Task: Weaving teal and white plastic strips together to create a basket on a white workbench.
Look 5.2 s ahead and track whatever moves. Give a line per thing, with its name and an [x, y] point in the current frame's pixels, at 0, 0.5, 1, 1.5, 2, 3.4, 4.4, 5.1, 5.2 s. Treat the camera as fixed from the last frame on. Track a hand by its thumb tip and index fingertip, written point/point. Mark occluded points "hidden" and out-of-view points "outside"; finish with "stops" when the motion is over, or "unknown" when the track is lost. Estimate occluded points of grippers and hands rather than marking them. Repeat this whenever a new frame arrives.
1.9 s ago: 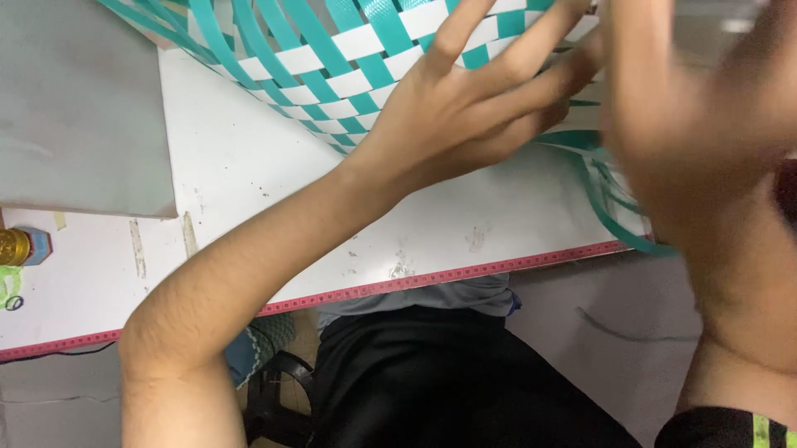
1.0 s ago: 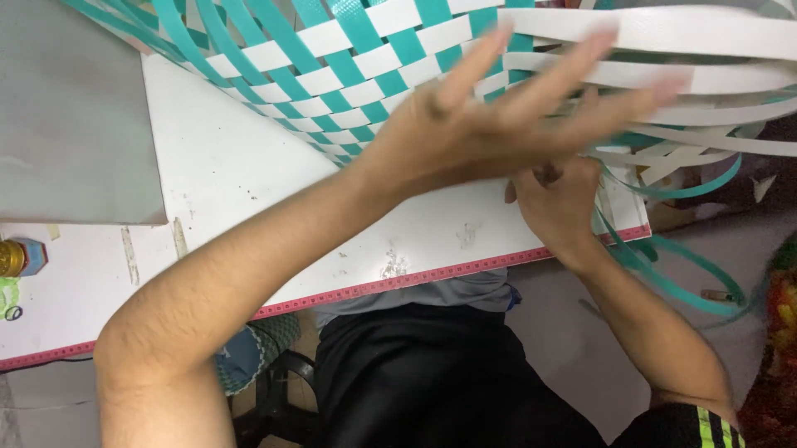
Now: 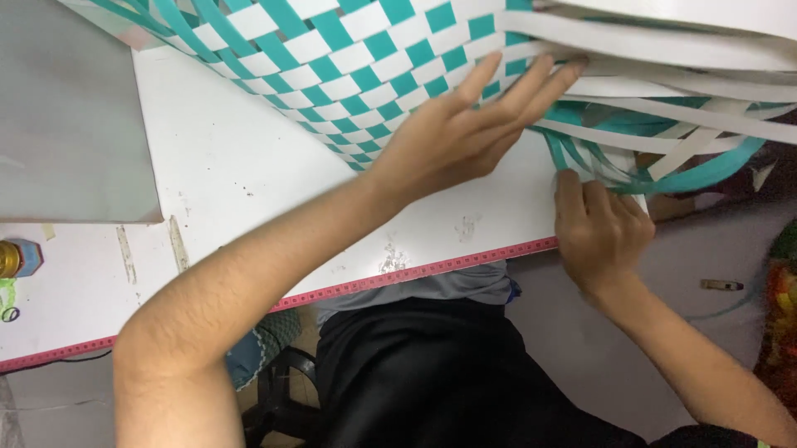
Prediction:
teal and white woven basket: [380, 65] [397, 67] [408, 67] [402, 66] [394, 63] [389, 68] [394, 69] [393, 77] [383, 74]
long teal plastic strip: [666, 184] [670, 221] [647, 268] [627, 227] [615, 233] [659, 193] [677, 171] [703, 136] [704, 133]
left hand: [531, 116]/[555, 68] [524, 118]/[542, 81] [525, 135]/[554, 104] [527, 129]/[575, 102] [513, 116]/[559, 92] [531, 126]/[548, 87] [547, 143]/[545, 134] [524, 114]/[527, 120] [501, 88]/[509, 90]
right hand: [605, 182]/[576, 211] [587, 185]/[558, 207] [538, 170]/[530, 184] [526, 196]/[534, 204] [515, 178]/[532, 160] [567, 129]/[531, 146] [554, 162]/[572, 177] [601, 152]/[599, 151] [600, 151]/[599, 139]

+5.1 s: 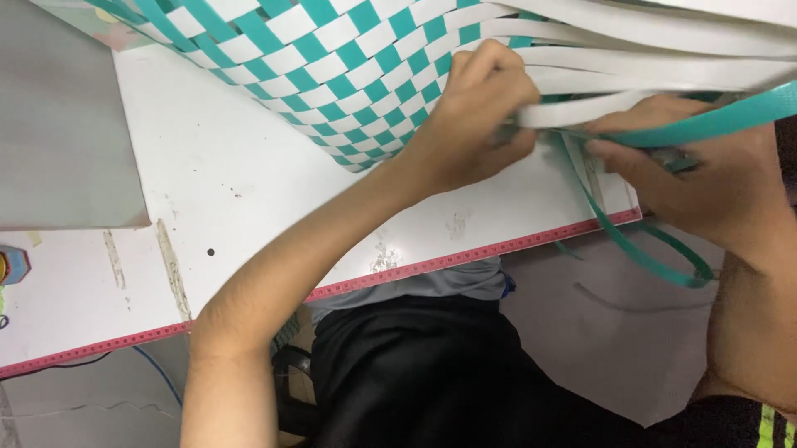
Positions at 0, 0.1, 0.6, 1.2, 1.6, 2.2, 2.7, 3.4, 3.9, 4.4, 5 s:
teal and white woven basket: [386, 70] [375, 67] [332, 61] [352, 48] [366, 58] [364, 66] [376, 60] [325, 69] [360, 61] [371, 59] [350, 68]
long teal plastic strip: [704, 126] [705, 122] [688, 51] outside [703, 13] [714, 102] [716, 95] [695, 28] outside outside outside
left hand: [521, 106]/[524, 112] [496, 80]/[505, 81] [386, 11]/[502, 51] [549, 215]/[546, 111] [515, 94]/[521, 90] [511, 75]/[519, 93] [515, 61]/[535, 76] [402, 26]/[483, 61] [514, 51]/[506, 88] [500, 44]/[541, 52] [424, 19]/[494, 28]
right hand: [600, 144]/[598, 142] [599, 142]/[597, 131] [572, 80]/[584, 71] [578, 62]/[660, 99] [572, 85]/[654, 100] [585, 132]/[587, 91] [575, 126]/[584, 101] [606, 62]/[622, 69] [571, 48]/[588, 66] [590, 65]/[592, 60] [579, 45]/[585, 68]

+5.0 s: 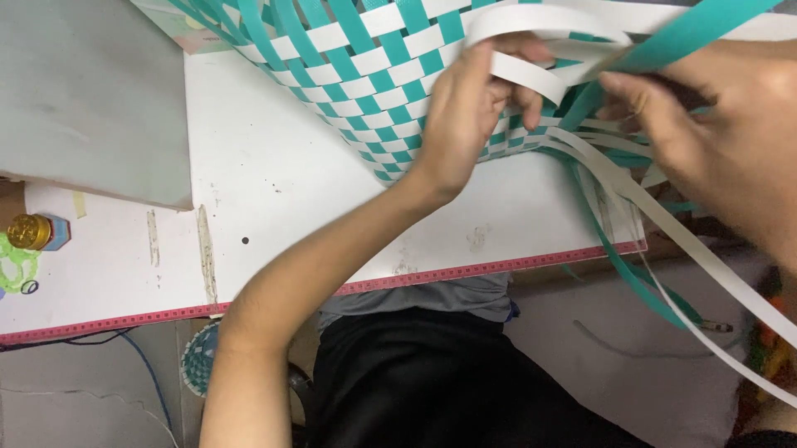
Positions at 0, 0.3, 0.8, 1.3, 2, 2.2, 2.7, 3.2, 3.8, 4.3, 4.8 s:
teal and white woven basket: [417, 77] [407, 72] [419, 67] [414, 63] [418, 69] [415, 69] [403, 67] [402, 48] [407, 54] [409, 56] [400, 63]
long teal plastic strip: [685, 35] [656, 32] [616, 17] [682, 26] [684, 25] [687, 23] [696, 18] outside [596, 6] [623, 24] [629, 19]
left hand: [489, 43]/[544, 56] [496, 57]/[557, 74] [545, 58]/[551, 90] [543, 64]/[540, 82] [541, 71]/[563, 55] [542, 86]/[572, 47] [446, 4]/[509, 24] [564, 92]/[563, 79] [552, 37]/[577, 15] [549, 62]/[589, 37] outside/[515, 57]
right hand: [613, 79]/[615, 99] [618, 65]/[627, 77] [592, 52]/[598, 79] [621, 62]/[601, 56] [634, 56]/[604, 54] [632, 54]/[622, 60] [647, 47]/[630, 43] [572, 8]/[579, 18] outside/[623, 28] outside outside/[677, 39]

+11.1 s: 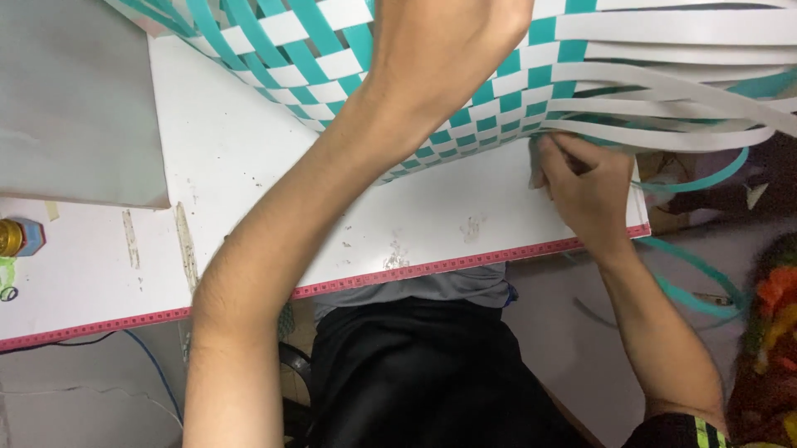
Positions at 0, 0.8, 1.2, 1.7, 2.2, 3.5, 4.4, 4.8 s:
teal and white woven basket: [411, 72] [416, 70] [403, 72] [405, 73] [408, 74] [409, 64] [400, 61] [396, 61]
long teal plastic strip: [685, 274] [688, 275] [705, 280] [648, 243] [679, 170] [716, 164] [690, 41] [702, 126]
left hand: [524, 4]/outside [561, 137]/[616, 93] [560, 107]/[623, 87] [556, 100]/[588, 73] [557, 100]/[638, 88] [571, 101]/[566, 122] [579, 117]/[565, 95] [553, 69]/[560, 101]
right hand: [543, 144]/[536, 139] [559, 161]/[569, 180] [623, 203]/[602, 226] [549, 201]/[533, 209] [530, 272]/[520, 269] [617, 143]/[606, 152] [575, 117]/[597, 149] [586, 116]/[593, 100]

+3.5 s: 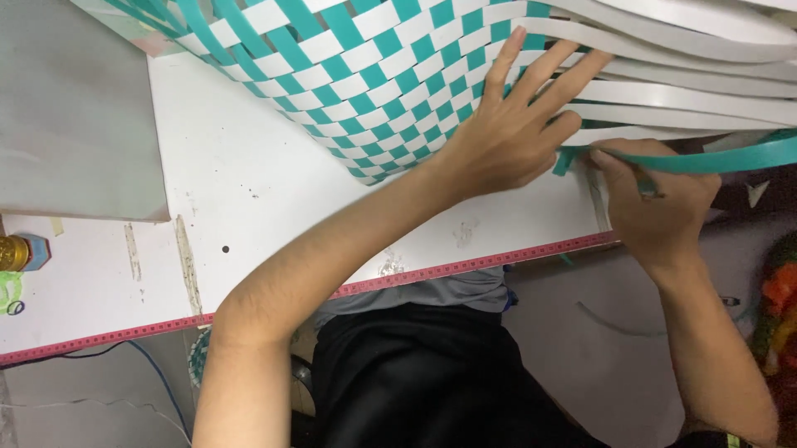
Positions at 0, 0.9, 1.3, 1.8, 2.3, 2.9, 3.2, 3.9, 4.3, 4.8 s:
teal and white woven basket: [398, 75] [390, 71] [384, 72] [389, 72] [393, 75] [386, 85] [379, 76] [383, 80] [384, 79] [381, 70]
long teal plastic strip: [704, 162] [669, 43] [685, 125] [688, 72] [684, 113] [682, 131] [665, 62] [684, 113] [677, 76] [698, 163]
left hand: [558, 105]/[555, 125] [566, 120]/[551, 99] [537, 75]/[544, 104] [547, 76]/[560, 86] [548, 105]/[547, 93] [545, 102]/[546, 100] [516, 133]/[572, 115] [552, 39]/[539, 87] [510, 54]/[553, 83] [565, 73]/[561, 81]
right hand: [605, 145]/[595, 153] [562, 120]/[585, 151] [573, 118]/[578, 103] [579, 118]/[587, 135] [574, 126]/[578, 135] [606, 128]/[604, 176] [599, 104]/[591, 148] [635, 104]/[629, 142] [586, 105]/[623, 122] [612, 118]/[627, 169]

